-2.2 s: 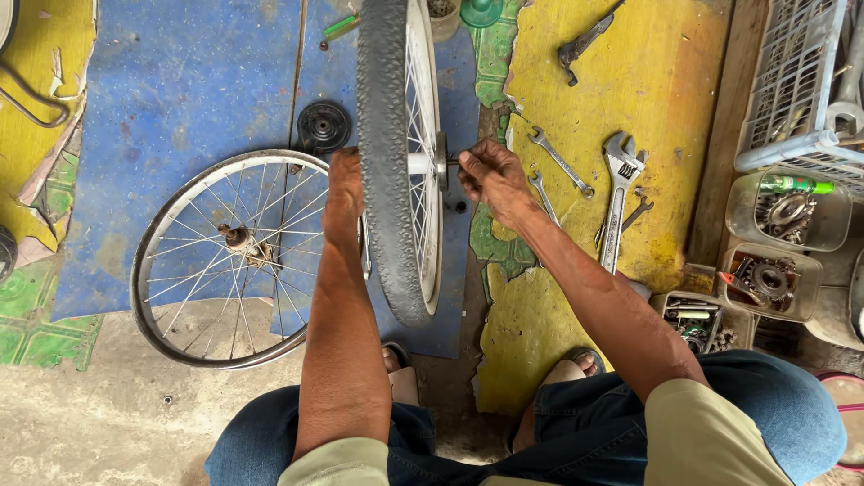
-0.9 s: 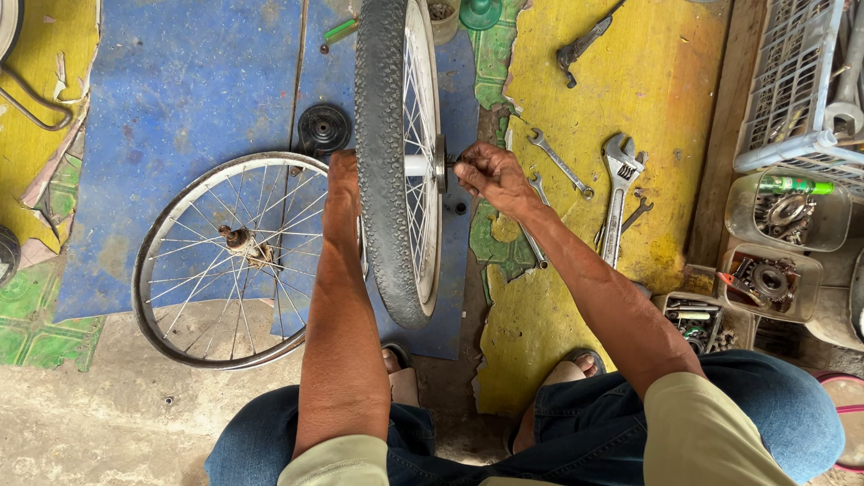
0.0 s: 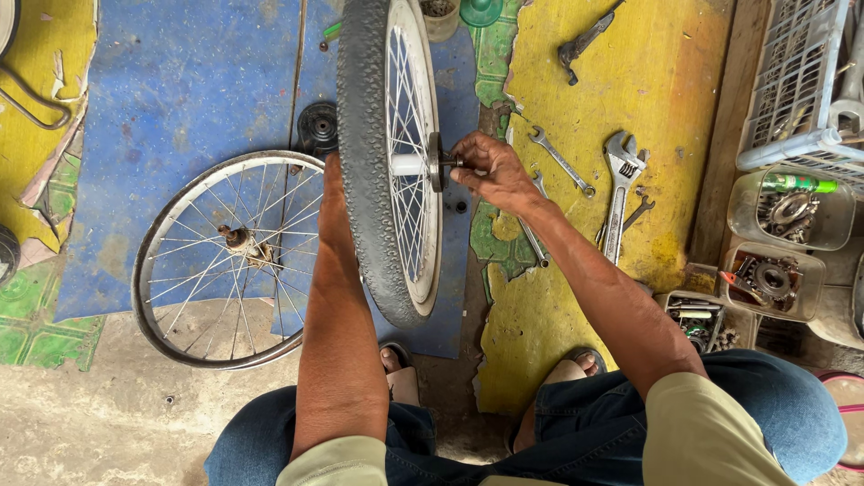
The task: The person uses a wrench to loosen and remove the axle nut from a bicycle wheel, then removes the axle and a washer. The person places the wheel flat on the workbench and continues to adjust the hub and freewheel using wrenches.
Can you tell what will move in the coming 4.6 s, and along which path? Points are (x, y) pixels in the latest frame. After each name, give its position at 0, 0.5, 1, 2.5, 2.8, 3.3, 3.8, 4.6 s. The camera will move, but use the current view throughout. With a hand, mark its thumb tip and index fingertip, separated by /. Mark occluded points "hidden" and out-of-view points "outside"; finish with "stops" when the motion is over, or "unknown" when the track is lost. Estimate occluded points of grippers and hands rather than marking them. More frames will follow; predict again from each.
white-rimmed bicycle wheel with tire: (393, 162) (388, 163) (383, 162) (377, 165) stops
left hand: (335, 157)/(365, 141) (329, 160)/(359, 143) (331, 167)/(356, 152) (334, 178)/(354, 161) (335, 180)/(355, 162) (333, 179)/(354, 163) stops

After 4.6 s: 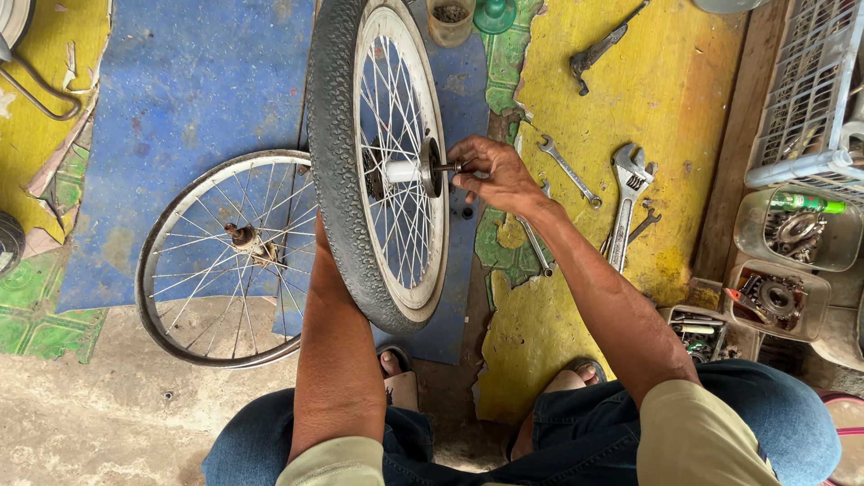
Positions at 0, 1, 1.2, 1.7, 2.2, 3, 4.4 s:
small dark axle nut: (460, 167) (463, 167) (461, 165) (485, 171) (468, 195) hidden hidden
left hand: (335, 177)/(358, 162) (330, 179)/(356, 164) (327, 177)/(356, 163) (325, 177)/(355, 162) (314, 177)/(349, 161) (308, 190)/(345, 174) (304, 181)/(347, 166)
right hand: (453, 177)/(450, 158) (457, 164)/(452, 164) (456, 174)/(451, 165) (476, 169)/(475, 165) (458, 190)/(460, 181) (449, 167)/(452, 149) (478, 139)/(444, 133)

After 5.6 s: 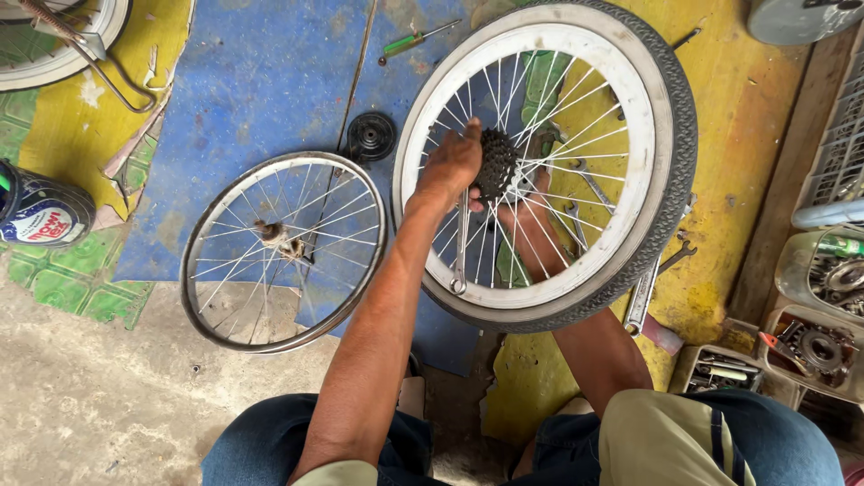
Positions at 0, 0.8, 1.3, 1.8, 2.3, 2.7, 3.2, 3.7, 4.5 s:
white-rimmed bicycle wheel with tire: (540, 165) (474, 177) (461, 198) (461, 201) (459, 203) (458, 200) (452, 203) (452, 201) (459, 199)
shiny combination wrench: (462, 240) (409, 255) (398, 248) (402, 243) (401, 238) (404, 235) (447, 252) (447, 252) (461, 246)
left hand: (465, 117)/(463, 149) (442, 163)/(420, 171) (437, 173)/(416, 184) (440, 178)/(417, 188) (429, 171)/(416, 186) (424, 170)/(416, 185) (429, 183)/(423, 191) (432, 182)/(421, 193) (463, 191)/(464, 196)
right hand: (541, 138)/(477, 137) (478, 155)/(431, 157) (447, 163)/(429, 172) (441, 191)/(428, 204) (452, 204)/(445, 209) (486, 183)/(470, 189) (548, 177)/(554, 177) (536, 176)/(548, 165) (461, 214)/(461, 220)

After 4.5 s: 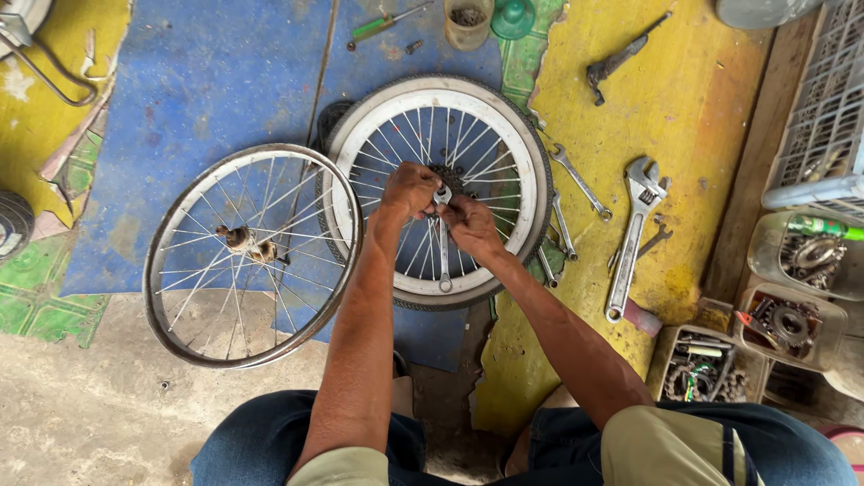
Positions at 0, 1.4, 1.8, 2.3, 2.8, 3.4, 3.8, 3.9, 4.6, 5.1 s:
steel combination wrench: (545, 265) (545, 265) (545, 265) (545, 265) (540, 256) (577, 214) (475, 214) (472, 218) (457, 223) (460, 220)
small combination wrench: (562, 225) (562, 225) (567, 219) (566, 160) (592, 223) stops
left hand: (440, 182)/(441, 187) (416, 185)/(437, 191) (420, 184)/(437, 190) (424, 187)/(442, 191) (422, 188)/(444, 191) (441, 197)/(448, 194) (443, 199)/(451, 196) (445, 198)/(452, 193) (442, 202)/(457, 207) (444, 198)/(458, 207)
right hand: (439, 205)/(439, 211) (555, 241)/(568, 236) (553, 237)/(569, 228) (568, 173)/(567, 173) (533, 262)/(546, 261) (566, 227)/(566, 229) (481, 211)/(476, 230) (476, 218)/(471, 237) (455, 220)/(449, 234) (464, 213)/(458, 230)

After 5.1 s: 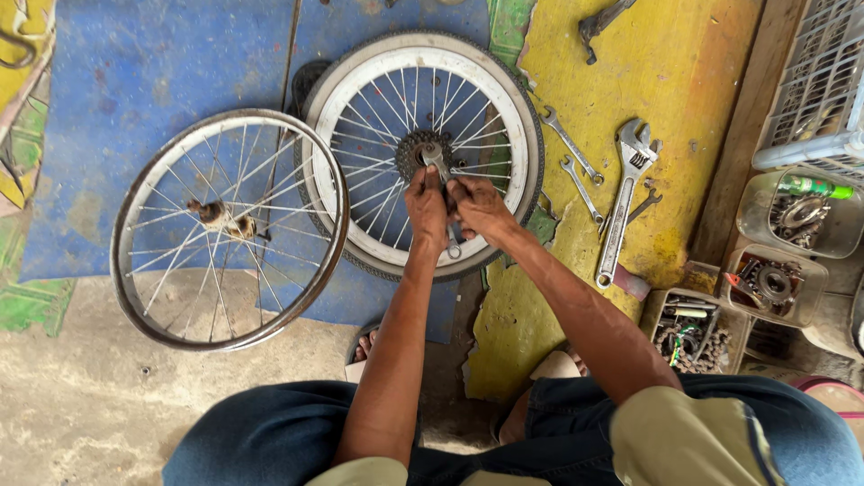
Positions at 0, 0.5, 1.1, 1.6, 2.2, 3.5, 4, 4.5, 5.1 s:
shiny combination wrench: (447, 212) (421, 199) (409, 199) (414, 195) (413, 194) (430, 208) (423, 210) (421, 201) (418, 205)
steel combination wrench: (448, 189) (466, 167) (458, 152) (438, 154) (503, 150) (569, 189) (566, 190) (494, 146) (448, 151)
left hand: (430, 168)/(445, 176) (421, 182)/(430, 189) (423, 171)/(420, 163) (430, 169)/(431, 164) (431, 166)/(431, 162) (434, 188)/(436, 188) (429, 187)/(432, 192) (421, 177)/(425, 183) (419, 183)/(425, 185)
right hand: (451, 183)/(445, 201) (472, 171)/(480, 187) (452, 171)/(449, 158) (432, 165)/(430, 147) (492, 151)/(498, 152) (557, 174)/(565, 192) (557, 183)/(561, 196) (486, 146)/(486, 151) (441, 162)/(436, 143)

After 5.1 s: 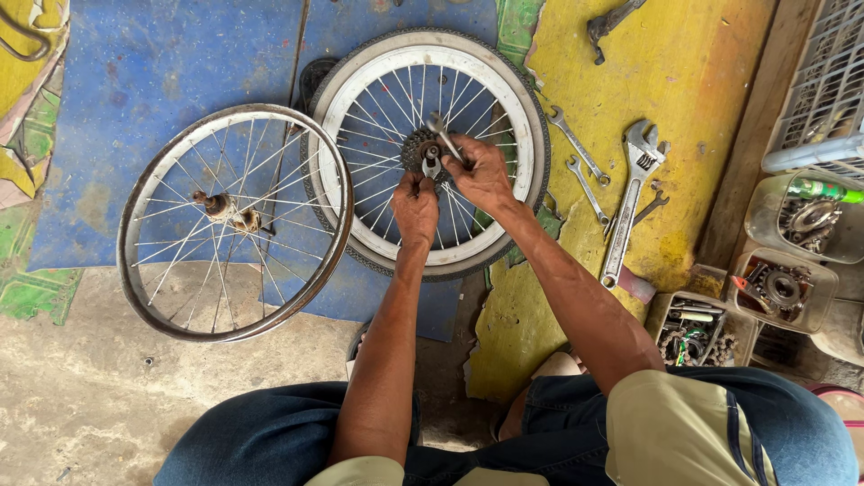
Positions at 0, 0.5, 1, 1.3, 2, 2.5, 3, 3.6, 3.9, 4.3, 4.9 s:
shiny combination wrench: (423, 204) (430, 200) (443, 210) (444, 211) (421, 207) (427, 205) (429, 203) (424, 199) (423, 203) (423, 207) (428, 208)
steel combination wrench: (454, 150) (453, 148) (496, 149) (550, 173) (452, 154) (454, 154) (453, 154) (456, 154) (453, 155) (453, 163) (466, 198)
left hand: (425, 182)/(430, 184) (432, 179)/(439, 181) (450, 189)/(451, 194) (447, 186)/(449, 193) (421, 182)/(425, 189) (427, 180)/(431, 184) (429, 182)/(434, 187) (429, 173)/(432, 175) (433, 173)/(428, 149) (444, 174)/(434, 149) (447, 175)/(440, 145)
right hand: (447, 161)/(443, 142) (445, 157)/(442, 143) (482, 145)/(495, 154) (536, 156)/(542, 170) (443, 163)/(441, 146) (445, 162)/(442, 148) (448, 164)/(443, 151) (452, 165)/(444, 150) (450, 165)/(445, 157) (444, 173)/(439, 155) (455, 177)/(453, 187)

